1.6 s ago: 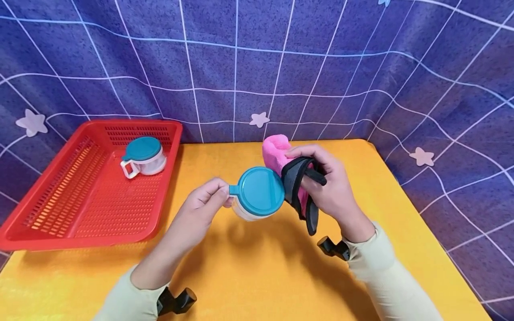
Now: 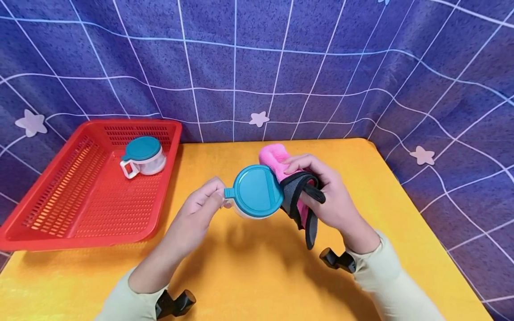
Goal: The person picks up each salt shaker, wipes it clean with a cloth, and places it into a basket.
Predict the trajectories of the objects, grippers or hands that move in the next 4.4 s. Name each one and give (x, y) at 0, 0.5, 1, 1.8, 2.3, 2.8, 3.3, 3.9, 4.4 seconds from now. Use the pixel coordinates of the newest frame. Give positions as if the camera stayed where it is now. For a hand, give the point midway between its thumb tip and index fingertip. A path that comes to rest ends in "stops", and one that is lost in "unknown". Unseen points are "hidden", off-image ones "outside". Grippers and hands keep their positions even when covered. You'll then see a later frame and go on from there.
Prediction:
clear salt shaker with teal lid: (256, 192) (260, 209) (250, 216) (248, 190) (255, 197) (245, 204) (252, 189) (245, 206) (252, 194)
pink and black cloth: (292, 184) (274, 185) (277, 185) (275, 186) (273, 179) (275, 186) (277, 177) (276, 180) (276, 175)
left hand: (219, 199) (231, 206) (234, 203) (219, 196) (228, 204) (225, 197) (221, 199) (228, 198) (221, 199)
right hand: (283, 183) (268, 191) (254, 211) (266, 209) (268, 192) (251, 208) (275, 191) (246, 206) (266, 194)

